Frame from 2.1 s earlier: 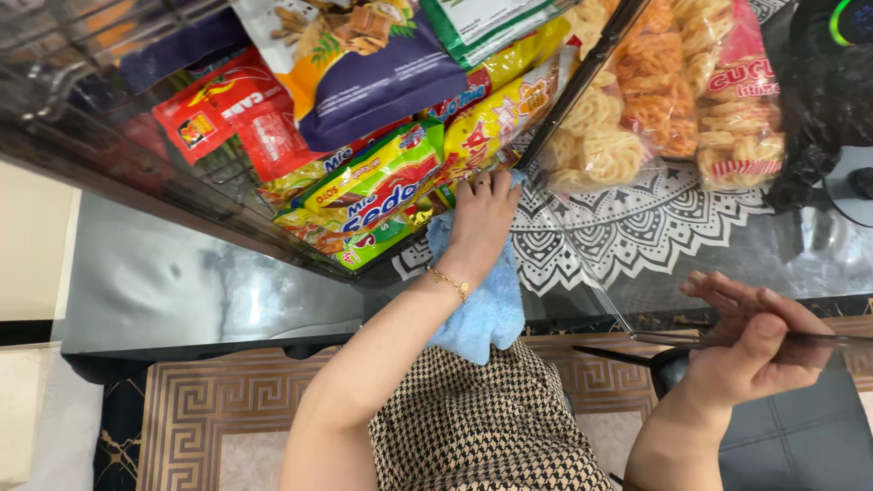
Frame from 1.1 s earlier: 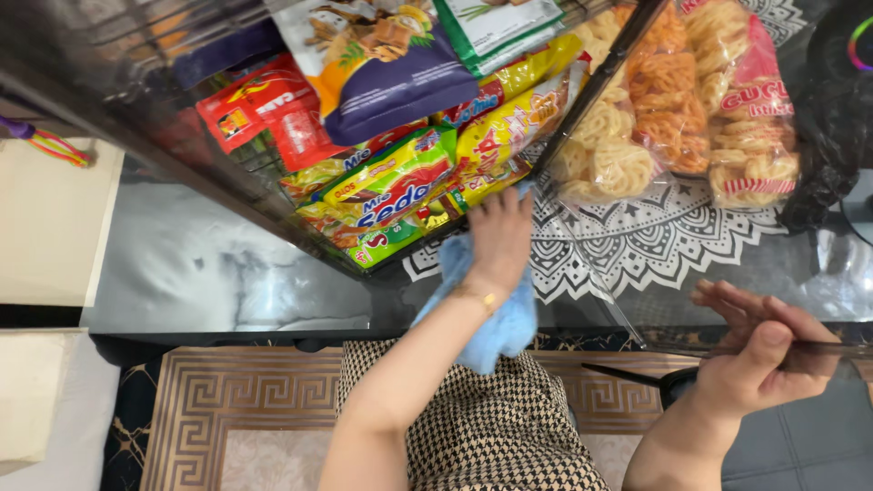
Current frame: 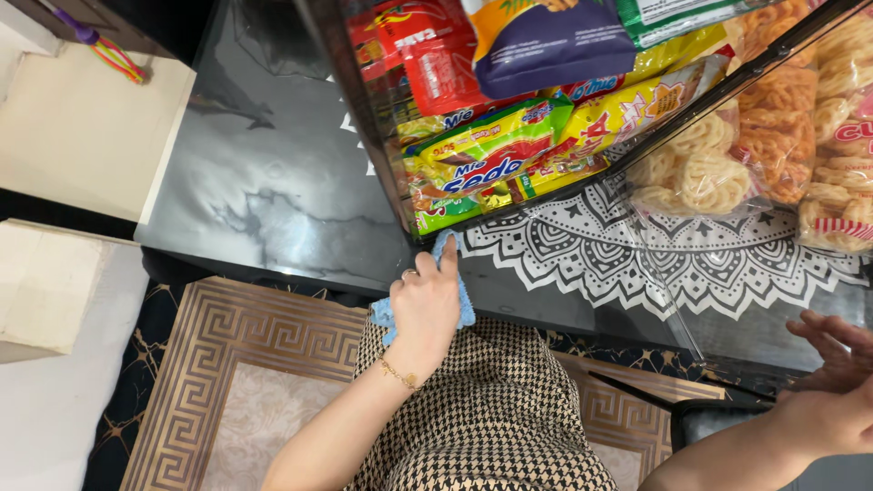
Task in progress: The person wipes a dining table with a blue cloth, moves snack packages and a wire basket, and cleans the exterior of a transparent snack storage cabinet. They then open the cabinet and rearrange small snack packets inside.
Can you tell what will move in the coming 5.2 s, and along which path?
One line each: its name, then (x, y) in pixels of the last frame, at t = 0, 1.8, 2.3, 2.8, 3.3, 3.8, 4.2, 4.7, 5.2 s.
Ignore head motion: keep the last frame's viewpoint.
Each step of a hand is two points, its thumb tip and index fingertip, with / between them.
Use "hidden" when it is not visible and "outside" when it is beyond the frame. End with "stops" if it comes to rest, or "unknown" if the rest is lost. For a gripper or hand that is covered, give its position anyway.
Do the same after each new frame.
blue cloth: (426, 293) hidden (10, 297) (287, 290) (313, 291) (332, 294) (640, 253) outside outside
transparent cabinet door: (777, 239) hidden hidden (748, 207) (750, 218) outside outside outside outside

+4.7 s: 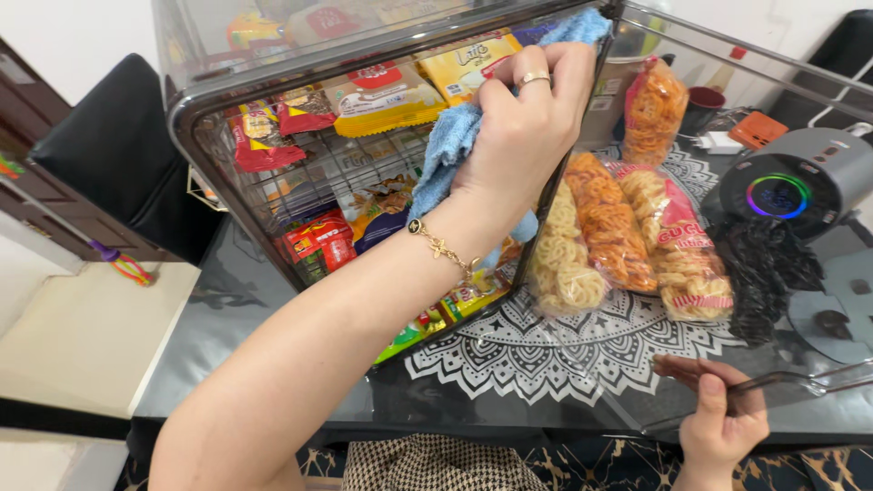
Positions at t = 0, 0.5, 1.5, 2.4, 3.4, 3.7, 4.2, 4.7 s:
blue cloth: (471, 143) (422, 152) (285, 253) (235, 378) stops
transparent cabinet door: (716, 232) (666, 230) (648, 259) (633, 275) stops
white and green garlic seasoning sachet: (456, 187) (456, 187) (456, 187) (456, 187) (405, 413) (436, 396) (482, 367) (473, 374)
green and brown seasoning sachet: hidden hidden (457, 431) (457, 410) (402, 411) (425, 412) (488, 383) (485, 391)
purple and white snack pouch: (378, 214) (378, 214) (378, 214) (378, 214) (378, 214) (378, 214) (357, 215) (363, 209)
left hand: (535, 69)/(529, 70) (489, 65)/(479, 73) (292, 265)/(302, 225) (361, 426)/(347, 389) (422, 436)/(424, 422) (448, 427)/(448, 406) (381, 286)/(366, 232) (391, 272)/(380, 228)
right hand: (711, 375)/(700, 366) (709, 375)/(700, 367) (716, 377)/(748, 368) (523, 426)/(498, 398) (444, 456)/(433, 424) (498, 413)/(506, 367) (513, 381)/(528, 345) (506, 386)/(517, 349)

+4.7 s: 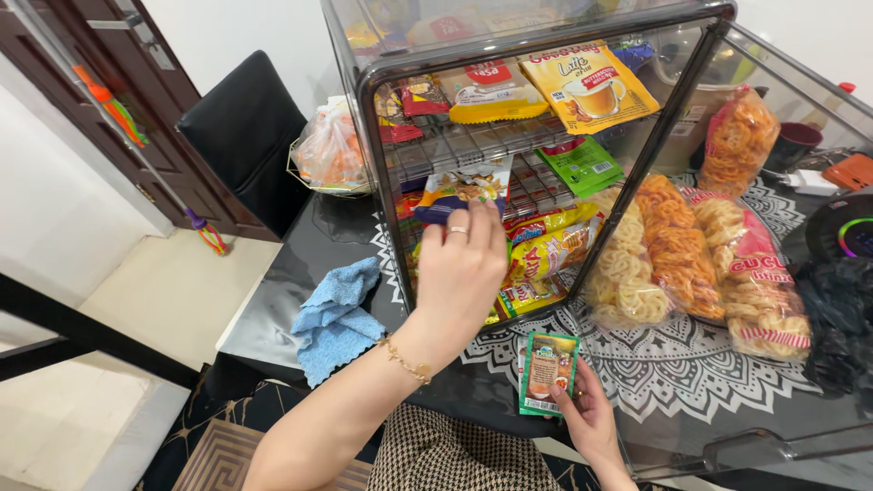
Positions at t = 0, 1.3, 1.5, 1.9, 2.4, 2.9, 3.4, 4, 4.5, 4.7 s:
white and green garlic seasoning sachet: (525, 371) (527, 370) (524, 373) (528, 379) (528, 379) (535, 374) (574, 392) (564, 385) (558, 387) (557, 387)
green and brown seasoning sachet: (550, 374) (544, 371) (542, 373) (544, 376) (532, 369) (548, 375) (597, 388) (590, 379) stops
purple and white snack pouch: (464, 190) (479, 191) (435, 190) hidden hidden hidden hidden hidden hidden hidden
small red sachet: hidden (460, 442) (460, 442) (460, 442) (460, 442) (466, 430) (473, 416) hidden hidden hidden
left hand: (486, 245)/(484, 204) (506, 226)/(503, 190) (477, 208)/(470, 180) (461, 196)/(468, 197) (466, 445)/(466, 440) (479, 430)/(477, 427) (457, 424)/(460, 398) (481, 203)/(489, 183) (511, 191)/(519, 181) (531, 213)/(526, 193)
right hand: (557, 390)/(571, 357) (561, 387)/(576, 354) (561, 391)/(575, 356) (561, 394)/(577, 358) (565, 397)/(581, 363) (572, 396)/(589, 362) (611, 405)/(618, 371) (598, 399)/(605, 365) stops

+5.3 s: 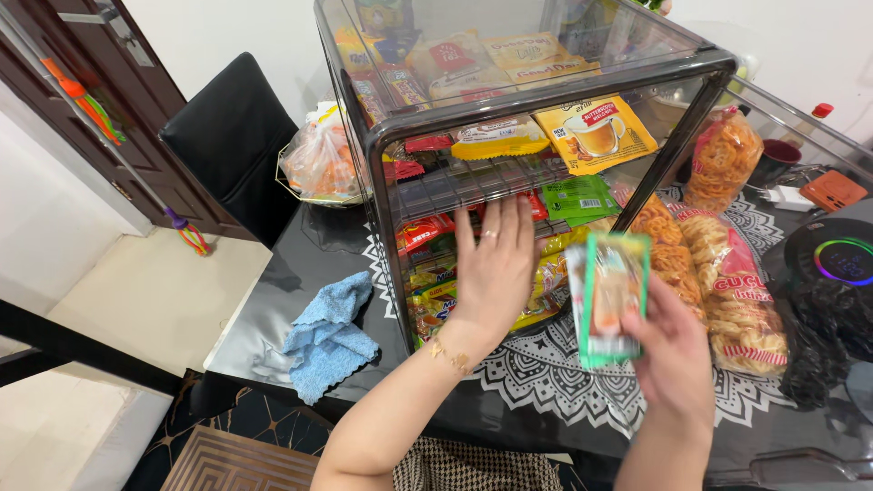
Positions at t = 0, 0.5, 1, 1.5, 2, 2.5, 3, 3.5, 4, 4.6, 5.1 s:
white and green garlic seasoning sachet: (577, 297) hidden hidden hidden hidden hidden (592, 320) (567, 352) (544, 366) (528, 373) (540, 243)
green and brown seasoning sachet: (614, 299) (541, 206) (549, 189) (545, 196) (541, 203) (537, 210) (607, 329) (592, 356) (572, 371) (555, 372) (581, 241)
bright green sachet: (578, 199) (578, 199) (578, 199) (578, 199) (578, 199) (578, 199) (578, 199) (595, 203) (602, 193) (580, 197) (580, 197)
left hand: (535, 243)/(516, 201) (519, 273)/(500, 229) (527, 277)/(509, 233) (525, 277)/(510, 232) (559, 273)/(545, 223) (573, 279)/(564, 239) (591, 263)/(568, 212) (594, 232)/(571, 195) (590, 206)/(577, 213) (547, 258)/(514, 210) (532, 266)/(509, 224)
right hand: (623, 320)/(630, 275) (560, 190)/(559, 161) (553, 161)/(554, 139) (564, 130)/(569, 116) (552, 165)/(553, 141) (563, 193)/(562, 181) (614, 349)/(618, 321) (605, 376)/(607, 346) (588, 388)/(591, 357) (574, 388)/(574, 359) (594, 263)/(610, 230)

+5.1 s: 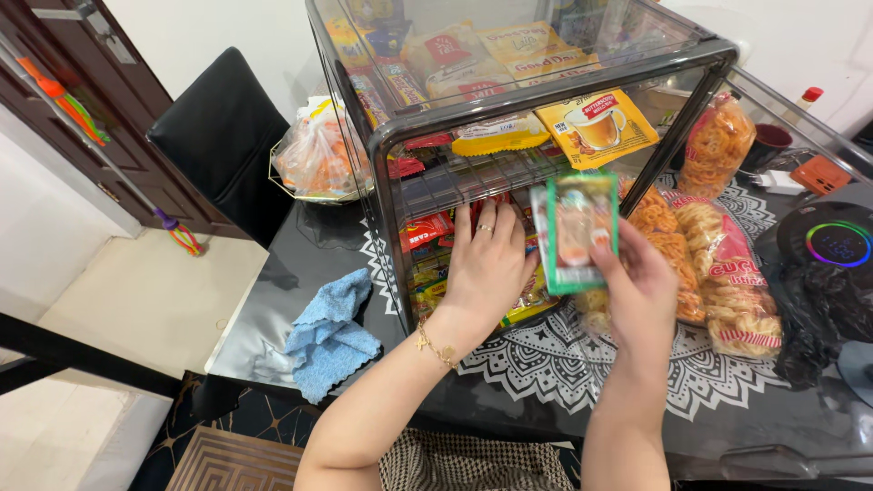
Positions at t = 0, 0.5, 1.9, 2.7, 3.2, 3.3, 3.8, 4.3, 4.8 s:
green and brown seasoning sachet: (582, 230) (543, 207) hidden (537, 202) stops
red chili sachet: (426, 232) (431, 232) (459, 291) (435, 302) (439, 278) (439, 276) (434, 285) (425, 288) (455, 268)
left hand: (535, 257)/(511, 217) (498, 270)/(504, 236) (466, 328)/(471, 321) (441, 330)/(449, 321) (445, 306)/(453, 298) (444, 306)/(452, 297) (441, 311)/(449, 304) (438, 310)/(444, 305) (462, 291)/(467, 282)
right hand: (596, 251)/(611, 219) (555, 191)/(569, 182) (501, 236)/(494, 213) (464, 239)/(465, 215) (481, 230)/(483, 212) (477, 231)/(484, 213) (484, 227)/(484, 210) (482, 237)/(478, 214) (511, 267)/(507, 249)

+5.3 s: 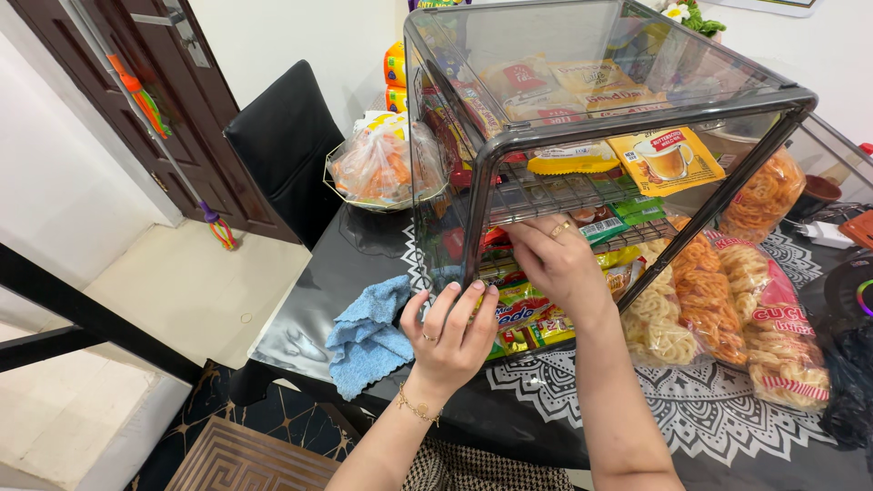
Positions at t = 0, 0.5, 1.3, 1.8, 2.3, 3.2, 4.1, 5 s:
blue cloth: (368, 336) (368, 336) (368, 336) (368, 336) (368, 336) (369, 331) (463, 396) (506, 348)
transparent cabinet door: (777, 327) (777, 327) (818, 367) (799, 357) (747, 352) (613, 234) (592, 231) (592, 231)
yellow latte sachet: (666, 160) (666, 160) (659, 151) (644, 140) stops
white sachet with yellow edge and red logo: (572, 155) (572, 155) (572, 155) (560, 139) (566, 155) stops
left hand: (486, 303)/(492, 291) (480, 310)/(473, 299) (700, 217)/(659, 150) (637, 181)/(583, 143) (530, 305)/(532, 277) (404, 337)/(387, 310) (435, 372)/(413, 343) (465, 372)/(437, 332)
right hand: (518, 242)/(509, 225) (589, 325)/(591, 313) outside outside outside/(721, 490) (468, 384)/(462, 360) (506, 397)/(506, 387) (504, 363)/(486, 352)

